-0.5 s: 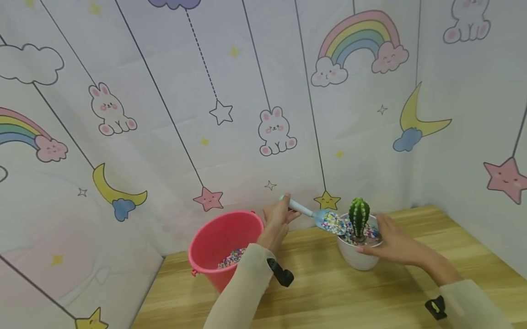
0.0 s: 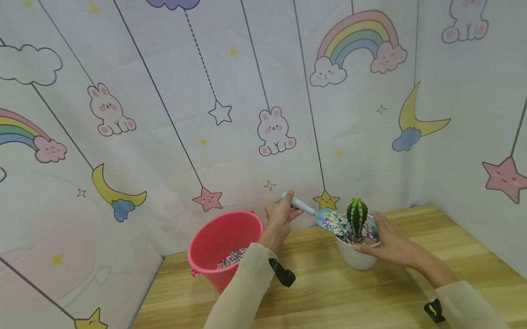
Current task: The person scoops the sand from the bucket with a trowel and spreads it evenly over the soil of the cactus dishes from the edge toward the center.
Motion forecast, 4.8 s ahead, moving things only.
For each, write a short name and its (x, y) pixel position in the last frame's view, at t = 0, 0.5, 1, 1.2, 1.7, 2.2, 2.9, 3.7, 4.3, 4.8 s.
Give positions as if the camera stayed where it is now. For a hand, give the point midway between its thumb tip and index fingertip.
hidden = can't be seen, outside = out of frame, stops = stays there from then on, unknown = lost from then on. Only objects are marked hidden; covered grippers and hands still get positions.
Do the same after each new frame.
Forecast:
light blue plastic trowel: (318, 215) (313, 215) (310, 215) (308, 214) (307, 216) (306, 215) (311, 213) (314, 210) (306, 213) (284, 213)
left hand: (286, 194) (282, 194) (279, 193) (278, 192) (278, 193) (277, 191) (282, 189) (287, 186) (276, 187) (259, 181)
right hand: (357, 229) (358, 229) (355, 230) (355, 230) (354, 230) (355, 231) (353, 233) (354, 233) (354, 229) (358, 199)

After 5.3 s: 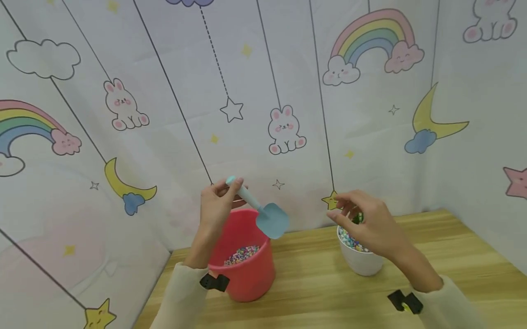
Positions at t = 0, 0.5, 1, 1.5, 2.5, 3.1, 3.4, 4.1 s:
light blue plastic trowel: (262, 211) (236, 210) (228, 214) (229, 218) (237, 224) (245, 236) (246, 238) (245, 244)
left hand: (239, 179) (211, 182) (206, 185) (212, 189) (232, 197) (251, 214) (252, 218) (253, 224)
right hand: (326, 208) (280, 225) (259, 229) (247, 232) stops

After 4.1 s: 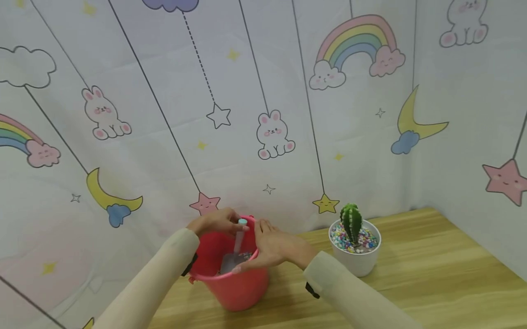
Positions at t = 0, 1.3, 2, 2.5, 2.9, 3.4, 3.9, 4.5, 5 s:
light blue plastic trowel: (236, 251) (237, 257) (230, 256) (223, 251) (221, 250) (216, 246) (214, 241) stops
left hand: (244, 230) (242, 237) (230, 223) (215, 222) (208, 223) (196, 219) (187, 219) (181, 219) (181, 219)

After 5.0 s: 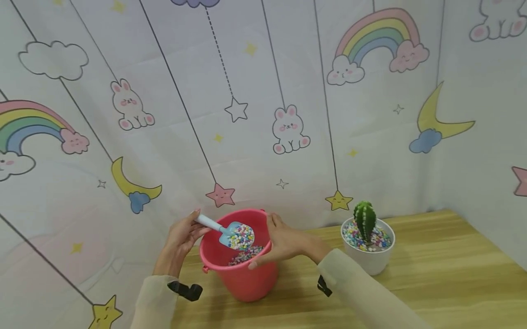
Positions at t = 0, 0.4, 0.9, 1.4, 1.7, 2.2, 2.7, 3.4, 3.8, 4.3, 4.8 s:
light blue plastic trowel: (226, 231) (226, 232) (230, 231) (234, 230) (238, 228) (248, 224) (262, 220) (282, 216) (294, 213) (304, 209) (309, 208)
left hand: (197, 209) (198, 209) (199, 209) (203, 209) (207, 207) (215, 203) (230, 200) (251, 195) (261, 192) (272, 188) (277, 187)
right hand: (252, 235) (258, 232) (294, 207) (344, 200) (366, 208) (371, 225) (369, 230) stops

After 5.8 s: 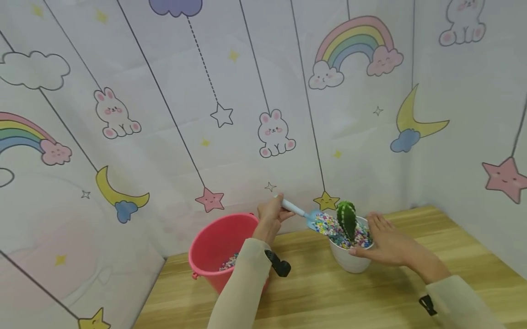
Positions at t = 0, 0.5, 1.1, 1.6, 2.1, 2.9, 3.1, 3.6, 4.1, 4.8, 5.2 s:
left hand: (278, 196) (277, 197) (278, 196) (277, 194) (275, 194) (277, 193) (275, 193) (275, 192) (277, 192) (286, 192) (291, 192)

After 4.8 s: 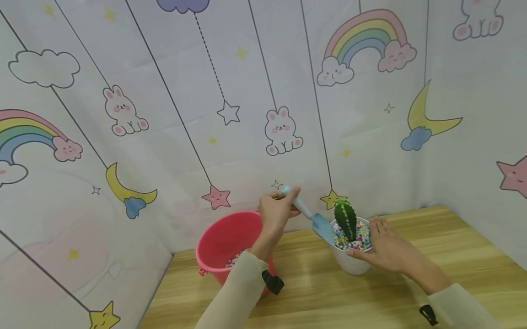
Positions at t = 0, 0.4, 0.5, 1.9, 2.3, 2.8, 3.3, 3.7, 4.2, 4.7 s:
light blue plastic trowel: (314, 218) (318, 217) (317, 219) (239, 209) (229, 219) (232, 226) (235, 233) (237, 236) (240, 244) (243, 247)
left hand: (293, 191) (298, 191) (297, 192) (220, 177) (223, 191) (234, 204) (238, 213) (241, 215) (245, 222) (247, 224)
right hand: (353, 234) (353, 236) (354, 238) (312, 202) (274, 217) (250, 233) stops

